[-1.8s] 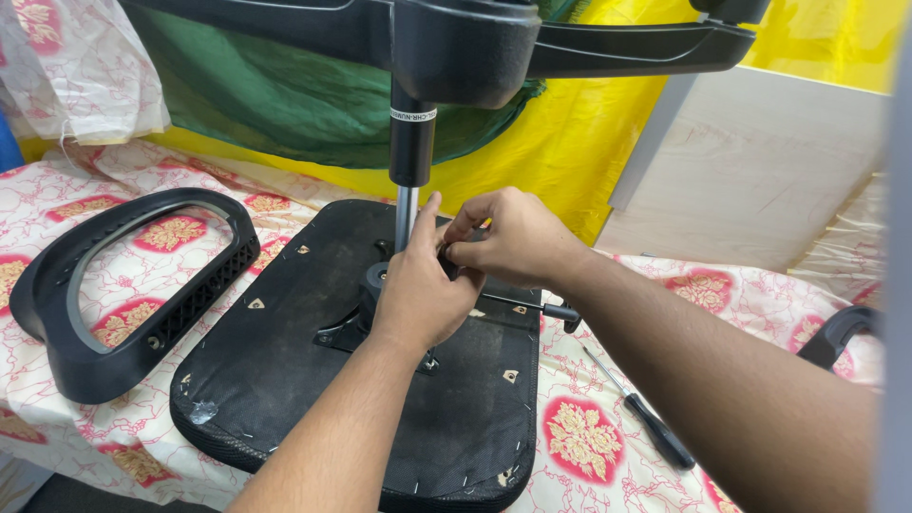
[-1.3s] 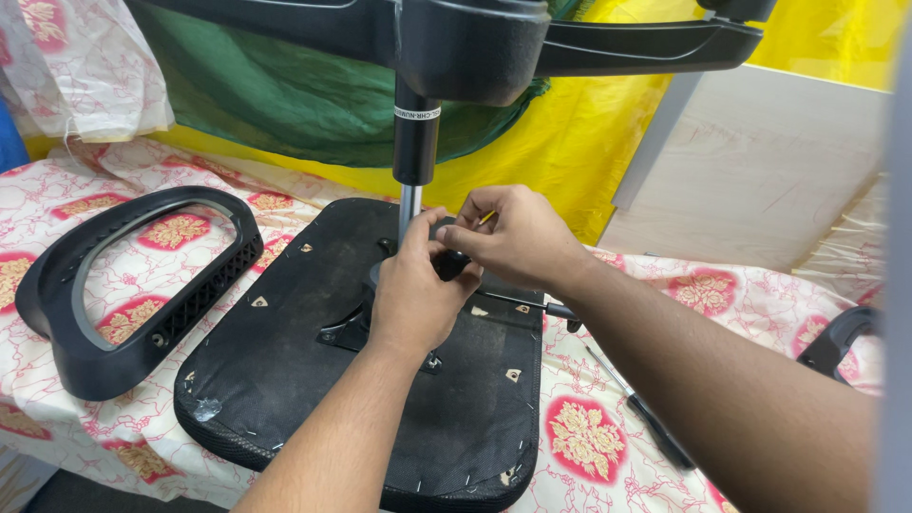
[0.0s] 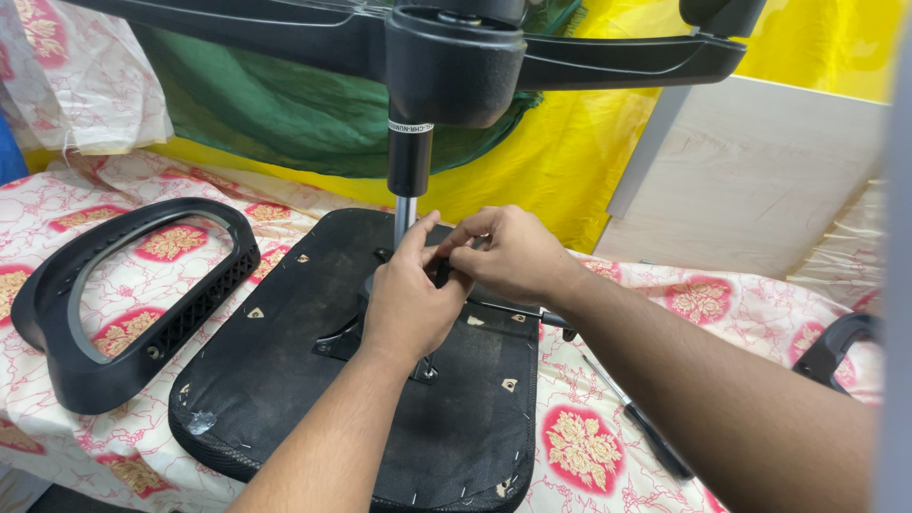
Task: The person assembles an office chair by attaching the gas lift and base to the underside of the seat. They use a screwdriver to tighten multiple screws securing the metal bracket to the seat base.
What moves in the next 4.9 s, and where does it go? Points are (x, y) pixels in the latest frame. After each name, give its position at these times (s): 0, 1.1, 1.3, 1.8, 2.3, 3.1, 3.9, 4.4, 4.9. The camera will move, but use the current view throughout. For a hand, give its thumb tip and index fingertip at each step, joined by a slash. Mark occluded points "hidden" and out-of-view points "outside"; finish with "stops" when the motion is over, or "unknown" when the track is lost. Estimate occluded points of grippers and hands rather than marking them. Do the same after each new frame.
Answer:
glossy black-handled screwdriver: (439, 271) (445, 280) (443, 282) (448, 286) (436, 277) (442, 282) (451, 280) stops
left hand: (471, 273)/(434, 213) (480, 280)/(439, 213) (480, 285)/(434, 223) (488, 287)/(429, 210) (471, 280)/(414, 212) (479, 286)/(441, 232) (478, 282)/(441, 228) (482, 285)/(447, 227) (488, 289)/(447, 237)
right hand: (459, 258)/(449, 255) (450, 272)/(448, 258) (441, 272)/(475, 271) (439, 274)/(457, 267) (448, 268)/(444, 256) (451, 266)/(456, 257) (444, 260)/(485, 268) (455, 274)/(455, 259) (433, 264)/(480, 272)

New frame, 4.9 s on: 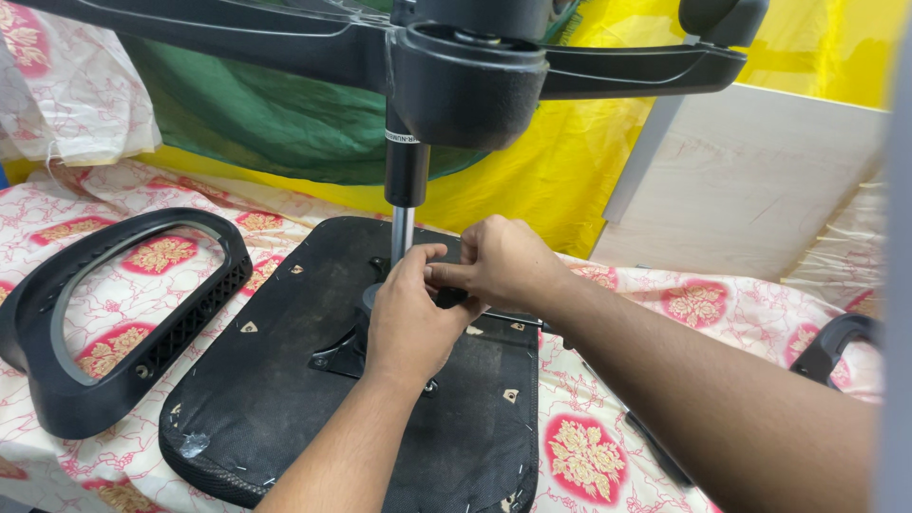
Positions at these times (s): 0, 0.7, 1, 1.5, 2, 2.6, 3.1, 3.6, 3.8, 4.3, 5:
right hand: (428, 276)/(476, 284) (443, 288)/(465, 280) (431, 280)/(490, 286) (457, 277)/(446, 270) (438, 289)/(462, 280) (459, 297)/(447, 283) (437, 296)/(479, 295) (462, 289)/(469, 282) (448, 290)/(470, 280) (433, 286)/(461, 280) (444, 297)/(463, 287)

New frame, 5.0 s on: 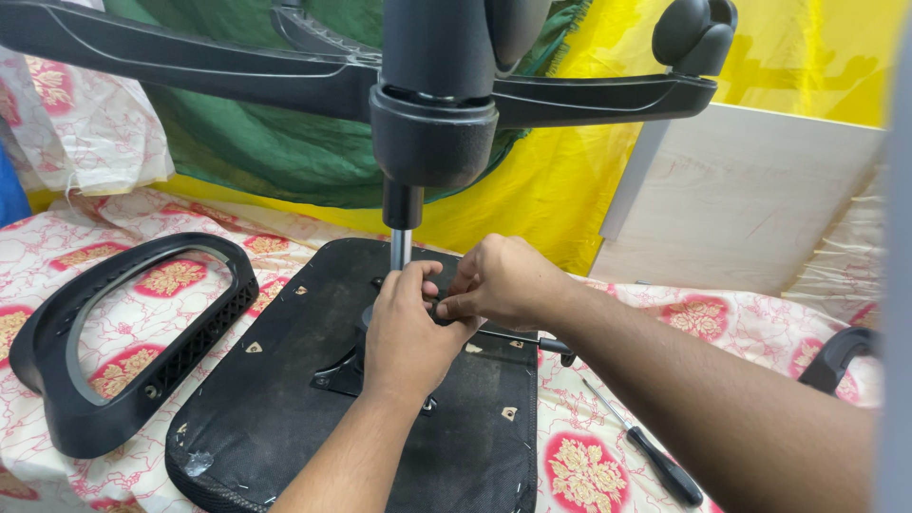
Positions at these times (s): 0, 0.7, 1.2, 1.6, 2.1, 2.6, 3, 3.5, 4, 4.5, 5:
left hand: (478, 320)/(438, 266) (477, 318)/(440, 269) (483, 315)/(438, 267) (484, 320)/(445, 263) (477, 317)/(447, 273) (478, 329)/(453, 279) (483, 322)/(446, 273) (469, 317)/(437, 272) stops
right hand: (443, 313)/(461, 303) (462, 310)/(447, 296) (448, 309)/(455, 291) (437, 309)/(478, 306) (441, 307)/(467, 297) (468, 313)/(445, 303) (452, 312)/(462, 302) (427, 303)/(469, 304) (454, 312)/(458, 300) (444, 314)/(453, 301) (427, 315)/(466, 310)

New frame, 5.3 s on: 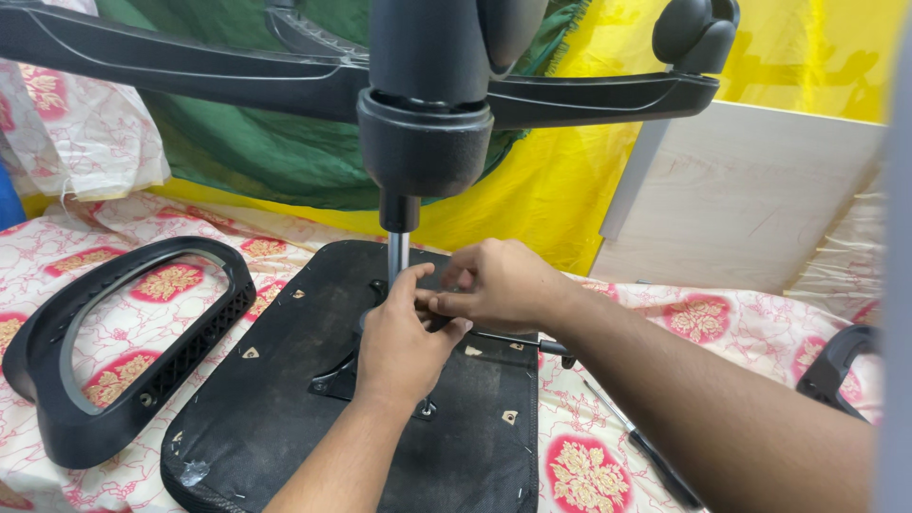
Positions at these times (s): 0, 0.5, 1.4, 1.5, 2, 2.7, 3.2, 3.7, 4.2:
glossy black-handled screwdriver: (433, 321) (440, 326) (444, 325) (447, 329) (443, 331) (451, 329) (447, 333) (440, 348) (435, 365)
left hand: (470, 325)/(436, 269) (478, 327)/(437, 271) (478, 331)/(449, 277) (482, 333)/(449, 283) (470, 329)/(448, 292) (480, 333)/(448, 270) (481, 333)/(448, 297) (463, 363)/(433, 348) (430, 416)/(424, 395)
right hand: (435, 311)/(452, 297) (437, 321)/(445, 302) (445, 319)/(443, 300) (440, 323)/(441, 301) (434, 320)/(471, 313) (443, 315)/(448, 303) (437, 320)/(453, 311) (448, 331)/(444, 302) (440, 328)/(455, 303)

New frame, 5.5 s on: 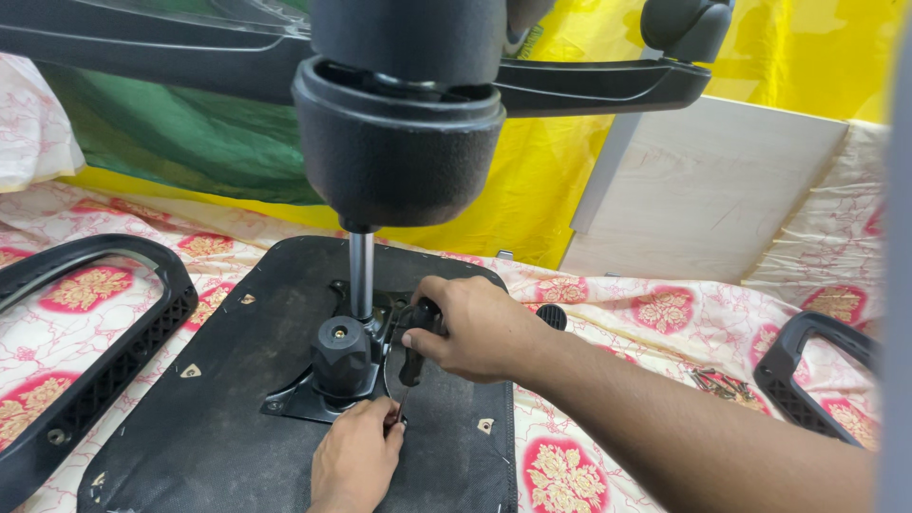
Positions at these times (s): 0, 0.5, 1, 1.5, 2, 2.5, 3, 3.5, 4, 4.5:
glossy black-handled screwdriver: (410, 373) (409, 375) (413, 378) (411, 377) (411, 382) (415, 377) (443, 352) (467, 361) (547, 401) (609, 419)
left hand: (399, 427)/(393, 417) (402, 425)/(397, 413) (401, 428)/(398, 412) (398, 425)/(398, 411) (403, 423)/(397, 413) (402, 423)/(399, 413) (398, 420)/(394, 404) (390, 421)/(384, 403) (462, 421)/(451, 393) (594, 421)/(590, 423)
right hand: (408, 344)/(423, 315) (410, 344)/(428, 321) (404, 337)/(458, 337) (412, 339)/(430, 327) (427, 368)/(432, 336) (412, 342)/(450, 330) (465, 310)/(481, 322) (534, 350)/(525, 368) (631, 373)/(621, 401) (660, 406)/(649, 420)

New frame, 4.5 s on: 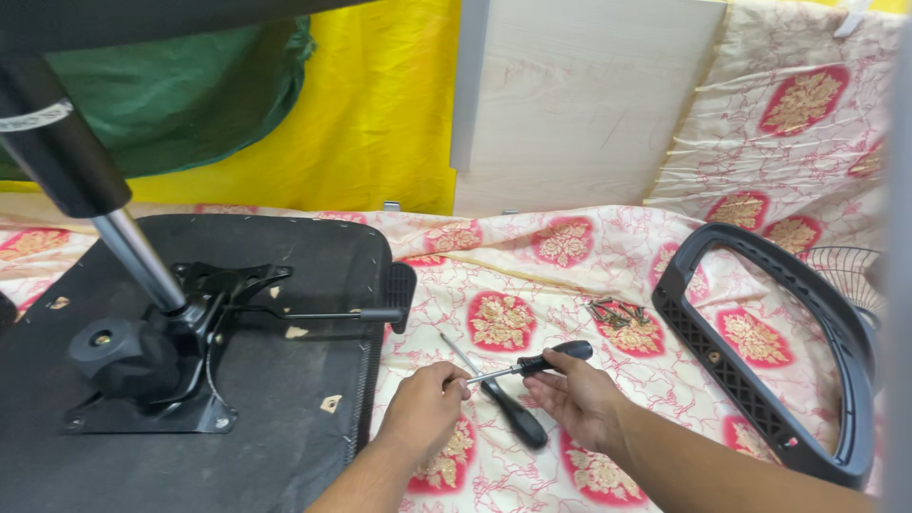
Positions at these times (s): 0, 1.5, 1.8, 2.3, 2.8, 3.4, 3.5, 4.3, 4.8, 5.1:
glossy black-handled screwdriver: (524, 366) (545, 401) stops
black-handled screwdriver with thin shaft: (494, 390) (505, 345) (517, 343) (521, 340) (538, 329) (476, 318) (467, 317) (460, 320) (451, 338) (366, 353)
small metal screw: hidden (584, 318) (592, 320) (593, 320) hidden hidden hidden hidden hidden (285, 435)
left hand: (461, 382)/(463, 383) (535, 368)/(511, 356) (545, 365)/(521, 351) (547, 364)/(526, 350) (520, 306)/(527, 312) (461, 326)/(467, 301) (455, 333)/(457, 298) (487, 331)/(454, 313) (391, 375)/(382, 378) (299, 435)/(295, 418)
right hand: (549, 353)/(540, 368) (589, 326)/(589, 302) (598, 335)/(599, 317) (598, 324)/(604, 310) (555, 317)/(546, 303) (494, 336)/(470, 315) (483, 340)/(460, 321) (471, 297)/(464, 331) (447, 290)/(430, 311) (355, 308)/(347, 324)

